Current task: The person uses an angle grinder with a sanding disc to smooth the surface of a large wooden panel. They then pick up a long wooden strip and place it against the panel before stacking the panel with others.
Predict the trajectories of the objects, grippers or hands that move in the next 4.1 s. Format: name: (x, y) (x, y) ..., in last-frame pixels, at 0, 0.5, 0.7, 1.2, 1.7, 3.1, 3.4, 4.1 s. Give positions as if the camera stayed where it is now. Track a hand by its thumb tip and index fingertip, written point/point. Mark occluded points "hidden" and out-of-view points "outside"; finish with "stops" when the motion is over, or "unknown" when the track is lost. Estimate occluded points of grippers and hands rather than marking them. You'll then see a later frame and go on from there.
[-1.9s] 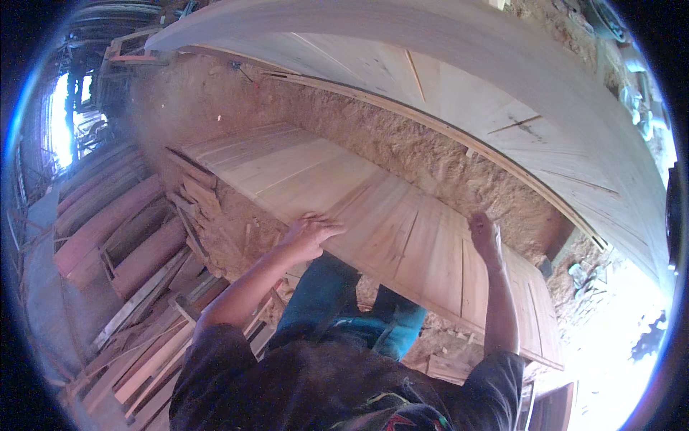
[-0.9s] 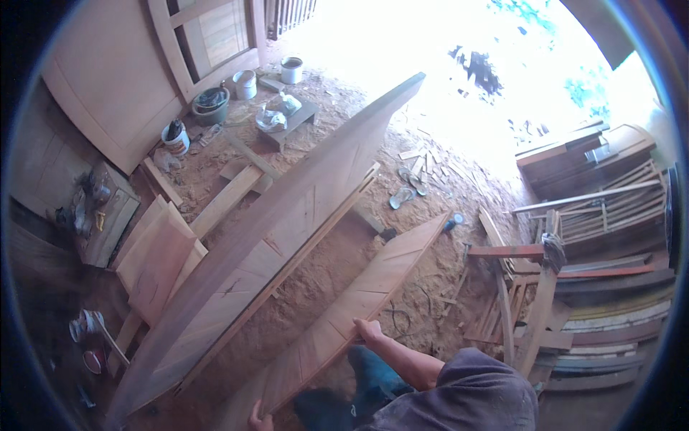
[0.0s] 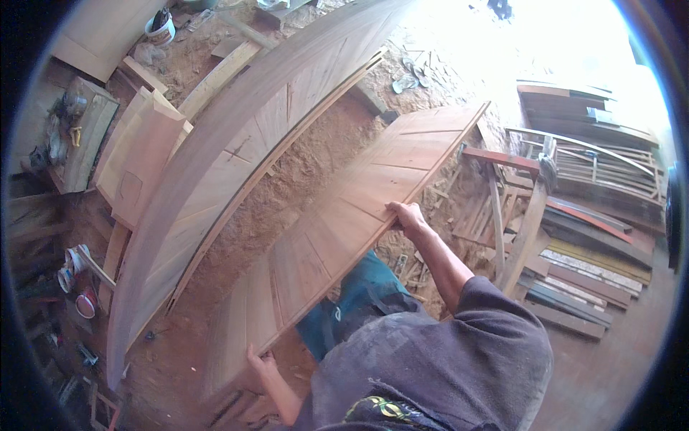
large slatted wooden panel: (326, 235) (310, 226) (312, 218) (292, 209) (285, 184) (276, 181) (273, 177) (264, 191)
left hand: (246, 344)/(248, 342) (252, 350)/(237, 347) (234, 349)/(234, 346) (223, 357)/(217, 350) (195, 355)/(184, 349) (169, 347)/(176, 343) (171, 336)/(178, 335) (175, 326)/(182, 324)
right hand: (387, 204)/(387, 209) (384, 175)/(382, 181) (386, 168)/(383, 176) (379, 155)/(377, 162) (358, 144)/(354, 153) (342, 129)/(339, 142) (339, 119)/(336, 129) (330, 123)/(333, 126)

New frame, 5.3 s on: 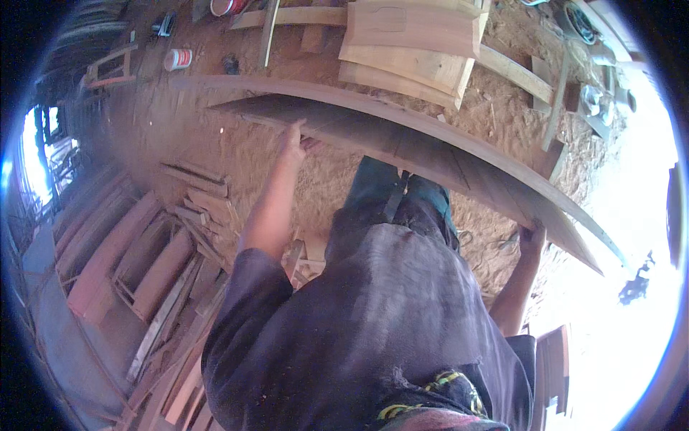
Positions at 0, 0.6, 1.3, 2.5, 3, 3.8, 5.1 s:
large slatted wooden panel: (422, 153) (418, 138) (436, 113) (381, 143) (407, 121) (441, 148) (466, 156)
left hand: (306, 118)/(307, 125) (308, 112)/(307, 117) (314, 137)/(301, 124) (254, 139)/(266, 126) (311, 130)/(326, 107) (399, 79)/(408, 52) (398, 82)/(409, 60)
right hand: (535, 216)/(533, 210) (514, 195)/(513, 185) (540, 166)/(532, 161) (495, 209)/(492, 207) (481, 167)/(483, 178) (315, 187)/(322, 190) (317, 181)/(321, 183)

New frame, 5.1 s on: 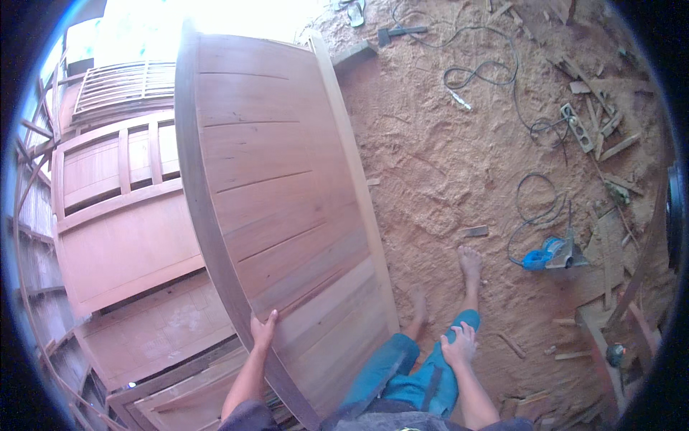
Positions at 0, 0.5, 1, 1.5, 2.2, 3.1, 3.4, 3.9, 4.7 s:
large slatted wooden panel: (296, 226) (293, 220) (290, 267) (306, 318) (310, 314) (311, 306) stops
left hand: (276, 311)/(265, 305) (279, 310)/(269, 304) (292, 351)/(285, 346) (305, 373)/(294, 363) (304, 369)/(288, 357) (311, 371)/(291, 359) (319, 382)/(298, 368) (301, 396)/(288, 387) (369, 419)/(369, 408)
right hand: (444, 339)/(455, 329) (486, 333)/(492, 332) (500, 328)/(501, 326) (478, 391)/(478, 389) (476, 426)/(477, 422) outside outside outside outside

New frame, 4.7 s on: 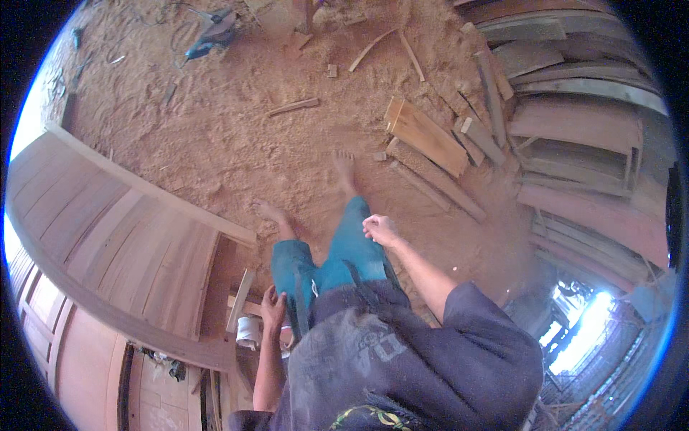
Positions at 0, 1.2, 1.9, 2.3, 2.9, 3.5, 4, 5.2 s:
large slatted wooden panel: (99, 224) (99, 224) (99, 224) (99, 224) (99, 224) (99, 224) (99, 224) (152, 227)
short orange-brown board with tenon ends: (426, 137) (461, 174) (352, 184) (327, 242) (369, 168) (341, 188) (340, 196) (379, 180)
left hand: (284, 294)/(274, 286) (341, 207)/(334, 205) (287, 165)/(307, 156) (245, 219)/(252, 196) (252, 153)/(280, 143) (221, 216)/(208, 217) (207, 276)/(186, 289) (193, 286)/(179, 292)
right hand: (364, 221)/(363, 225) (464, 204)/(456, 206) (460, 253)/(455, 229) (453, 219)/(456, 200) (382, 160)/(364, 188) (366, 197)/(363, 217) (362, 205)/(360, 219) (395, 189)/(390, 206)

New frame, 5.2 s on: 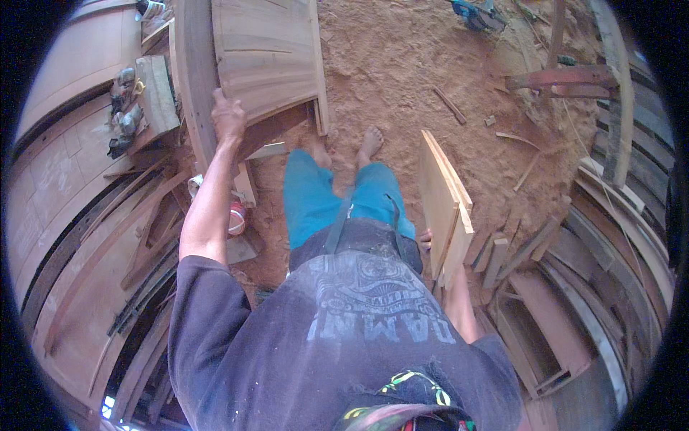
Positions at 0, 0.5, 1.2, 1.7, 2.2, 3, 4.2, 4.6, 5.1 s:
large slatted wooden panel: (266, 27) (277, 30) (272, 38) (275, 32) (273, 17) (274, 6) (273, 6) (277, 4) (278, 3)
short orange-brown board with tenon ends: (445, 207) (390, 182) (293, 168) (287, 168) (284, 162) (280, 167) (278, 165) (285, 161) (280, 159)
left hand: (239, 100)/(223, 89) (256, 87)/(235, 71) (262, 86)/(245, 79) (266, 85)/(243, 74) (260, 87)/(244, 75) (259, 84)/(242, 76) (258, 87)/(240, 75) stops
right hand: (443, 224)/(429, 229) (403, 184)/(383, 191) (310, 176)/(296, 179) (303, 174)/(292, 177) (298, 171)/(290, 172) (289, 178)/(289, 183) (286, 173)/(288, 178) (290, 170)/(292, 174) (284, 173)/(287, 177)

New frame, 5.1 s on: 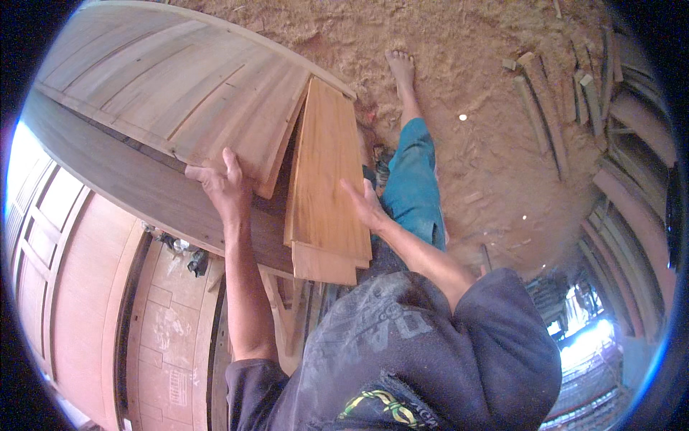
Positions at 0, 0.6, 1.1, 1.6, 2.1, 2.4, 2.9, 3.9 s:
large slatted wooden panel: (164, 70) (162, 74) (152, 84) (147, 74) (148, 79) (151, 90) (116, 103) (126, 77)
short orange-brown board with tenon ends: (327, 178) (320, 169) (313, 166) (321, 153) (317, 157) (311, 166) (311, 162) (311, 154)
left hand: (226, 149)/(203, 152) (226, 148)/(202, 151) (230, 155)/(218, 148) (259, 163)/(255, 145) (253, 179)/(239, 171) (259, 193)/(244, 190) (267, 190)/(238, 183) (274, 162)/(226, 190)
right hand: (345, 182)/(353, 178) (336, 162)/(345, 159) (336, 152)/(338, 150) (341, 144)/(340, 150) (338, 182)/(340, 187) (333, 205)/(340, 206) (340, 190)/(345, 193) (501, 83)/(494, 91)

